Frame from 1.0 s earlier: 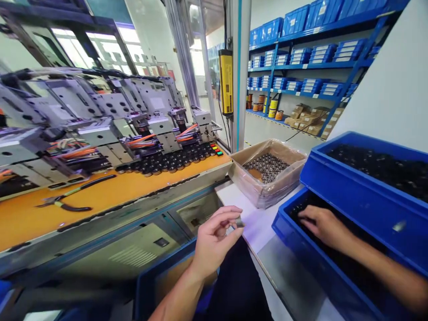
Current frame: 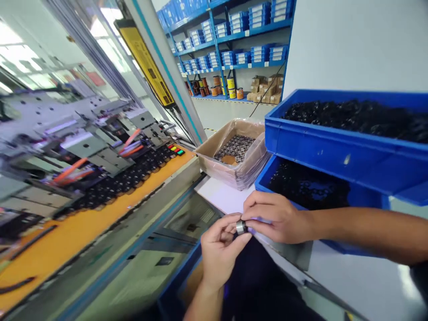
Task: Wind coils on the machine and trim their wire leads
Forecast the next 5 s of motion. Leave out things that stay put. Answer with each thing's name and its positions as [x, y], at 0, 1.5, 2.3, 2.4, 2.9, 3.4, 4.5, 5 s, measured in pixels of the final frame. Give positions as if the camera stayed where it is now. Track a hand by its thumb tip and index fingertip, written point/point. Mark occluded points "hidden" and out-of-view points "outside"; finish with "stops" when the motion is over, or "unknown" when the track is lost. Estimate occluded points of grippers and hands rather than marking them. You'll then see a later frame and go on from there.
silver metal stator core: [240, 227] [241, 232] [241, 234] [241, 234] [241, 234] [242, 233] [221, 245] [226, 241]
black plastic end cap: [245, 226] [247, 232] [247, 234] [247, 235] [247, 235] [247, 232] [224, 243] [223, 242]
left hand: [254, 234]/[244, 218] [253, 240]/[241, 220] [253, 244]/[240, 221] [254, 244]/[240, 221] [253, 243]/[241, 222] [254, 242]/[241, 226] [241, 249]/[230, 229] [241, 249]/[231, 230]
right hand: [251, 221]/[245, 223] [253, 236]/[246, 228] [252, 239]/[247, 231] [252, 240]/[246, 231] [251, 240]/[248, 232] [250, 242]/[244, 229] unknown

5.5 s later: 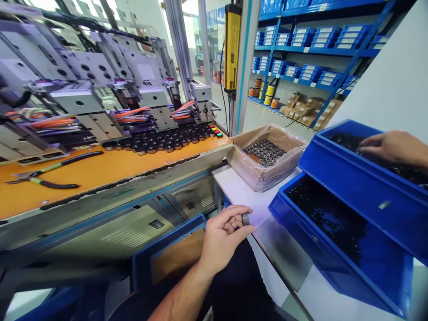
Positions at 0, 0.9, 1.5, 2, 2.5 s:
silver metal stator core: [245, 218] [265, 227] [269, 230] [272, 236] [274, 231]
left hand: [256, 229]/[250, 210] [272, 238]/[271, 216] [278, 241]/[271, 221] [271, 240]/[275, 228] [268, 232]/[270, 211]

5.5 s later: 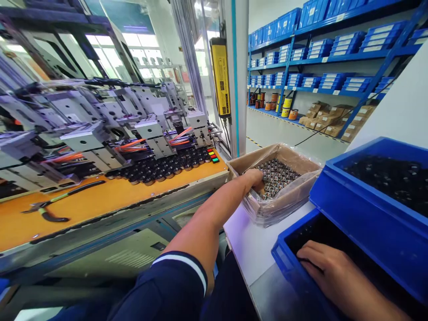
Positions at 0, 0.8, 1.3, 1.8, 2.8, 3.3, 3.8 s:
silver metal stator core: hidden [254, 282] [253, 310] [248, 316] [248, 314] [247, 316] [248, 320]
black plastic end cap: hidden [289, 278] outside outside outside outside outside
right hand: [305, 257]/[299, 266] [296, 278]/[288, 272] outside outside outside/[256, 317] outside/[256, 317] outside

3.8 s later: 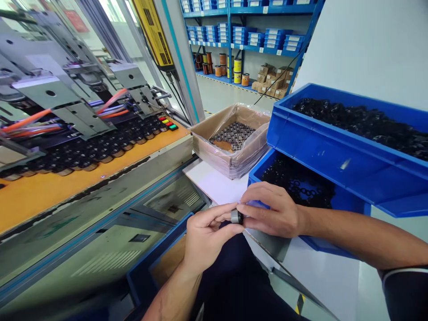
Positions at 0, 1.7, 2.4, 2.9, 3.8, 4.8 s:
silver metal stator core: [235, 216] [204, 218] [220, 224] [230, 223] [235, 233] [231, 220]
black plastic end cap: [240, 217] [199, 220] [215, 225] [225, 225] hidden hidden
left hand: [246, 227]/[238, 204] [217, 228]/[208, 209] [233, 233]/[223, 211] [241, 234]/[233, 211] [238, 234]/[235, 224] [239, 223]/[238, 212]

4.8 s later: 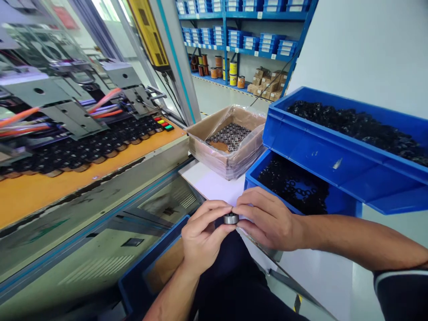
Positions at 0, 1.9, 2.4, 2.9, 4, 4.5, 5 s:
silver metal stator core: [231, 219] [6, 184] hidden hidden hidden hidden hidden
silver metal stator core: hidden hidden hidden hidden hidden [191, 199] [219, 214]
left hand: [238, 223]/[237, 211] [18, 174]/[8, 178] [33, 177]/[11, 182] [65, 145]/[67, 130] [227, 134]/[225, 131] [202, 207]/[189, 195] [234, 229]/[227, 205]
right hand: [242, 222]/[234, 212] [272, 191]/[268, 203] unknown

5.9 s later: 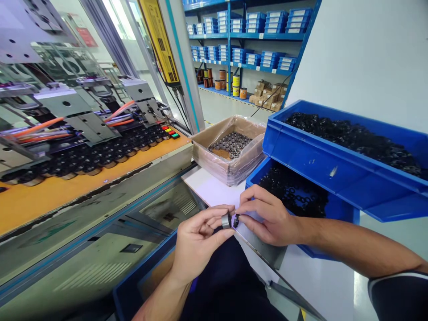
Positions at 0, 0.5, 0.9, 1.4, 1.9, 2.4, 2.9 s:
left hand: [234, 231]/[228, 213] [238, 233]/[233, 211] [239, 237]/[233, 213] [239, 236]/[233, 213] [239, 237]/[233, 212] [241, 238]/[234, 212] [243, 242]/[234, 216]
right hand: [243, 218]/[237, 216] [243, 224]/[231, 215] [240, 226]/[233, 220] [240, 227]/[234, 222] [240, 227]/[233, 220] [239, 229]/[234, 221] [241, 234]/[233, 225]

